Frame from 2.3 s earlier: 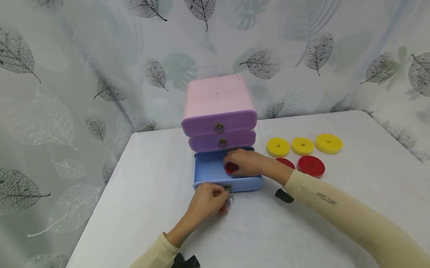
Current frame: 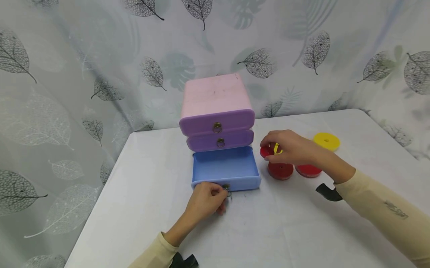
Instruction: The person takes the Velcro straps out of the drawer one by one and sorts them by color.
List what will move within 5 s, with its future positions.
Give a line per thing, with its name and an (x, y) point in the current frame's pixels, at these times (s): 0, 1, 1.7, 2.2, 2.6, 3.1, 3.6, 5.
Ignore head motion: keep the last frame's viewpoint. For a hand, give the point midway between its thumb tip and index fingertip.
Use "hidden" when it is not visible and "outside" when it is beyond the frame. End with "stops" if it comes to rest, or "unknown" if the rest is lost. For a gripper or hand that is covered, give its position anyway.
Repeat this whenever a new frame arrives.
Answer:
small red Velcro roll: (267, 152) (303, 149) (323, 152) (330, 158) (330, 161) hidden hidden hidden
blue drawer: (226, 171) (226, 171) (226, 171) (225, 171) (225, 170) (224, 162) (223, 155) (226, 155)
left hand: (227, 199) (227, 199) (227, 199) (227, 198) (227, 197) (228, 178) (227, 165) (230, 149)
right hand: (266, 154) (302, 151) (321, 155) (328, 160) (329, 164) (309, 155) (290, 158) (279, 161)

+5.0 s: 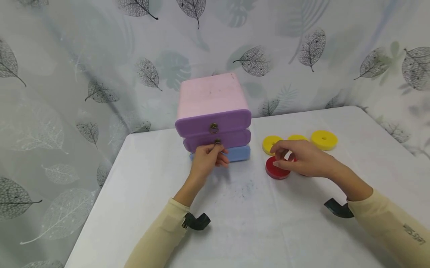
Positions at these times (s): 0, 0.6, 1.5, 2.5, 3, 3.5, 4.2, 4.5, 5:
purple drawer: (217, 140) (220, 149) (223, 160) stops
green Velcro roll: hidden (236, 144) (236, 144) (235, 153) (234, 154) (235, 153) (234, 150) (235, 148) (239, 142)
left hand: (227, 149) (228, 166) (231, 182) (232, 185) stops
right hand: (276, 160) (266, 154) (235, 149) (235, 157) (233, 161) (233, 160) (234, 157) (234, 154) (240, 149)

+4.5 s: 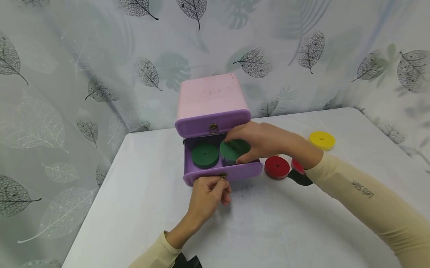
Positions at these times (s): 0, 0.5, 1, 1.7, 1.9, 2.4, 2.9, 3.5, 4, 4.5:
green Velcro roll: (235, 150) (241, 145) (252, 146) (271, 155) (276, 158) (281, 166) (278, 181) (281, 193) stops
right hand: (233, 154) (239, 149) (251, 149) (270, 158) (275, 160) (281, 169) (276, 184) (279, 196) (281, 200) (278, 189)

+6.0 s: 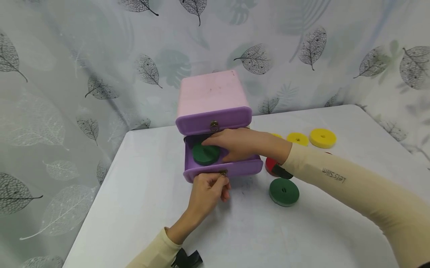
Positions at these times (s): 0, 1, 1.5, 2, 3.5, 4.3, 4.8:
purple drawer: (222, 161) (222, 161) (223, 161) (223, 161) (219, 145) (218, 141) (218, 140)
green Velcro roll: (206, 153) (208, 155) (209, 155) (206, 150) (266, 141) (295, 150) (308, 161)
left hand: (230, 184) (230, 184) (230, 185) (230, 184) (225, 162) (223, 154) (223, 152)
right hand: (213, 156) (208, 158) (209, 157) (206, 154) (264, 147) (292, 155) (305, 162)

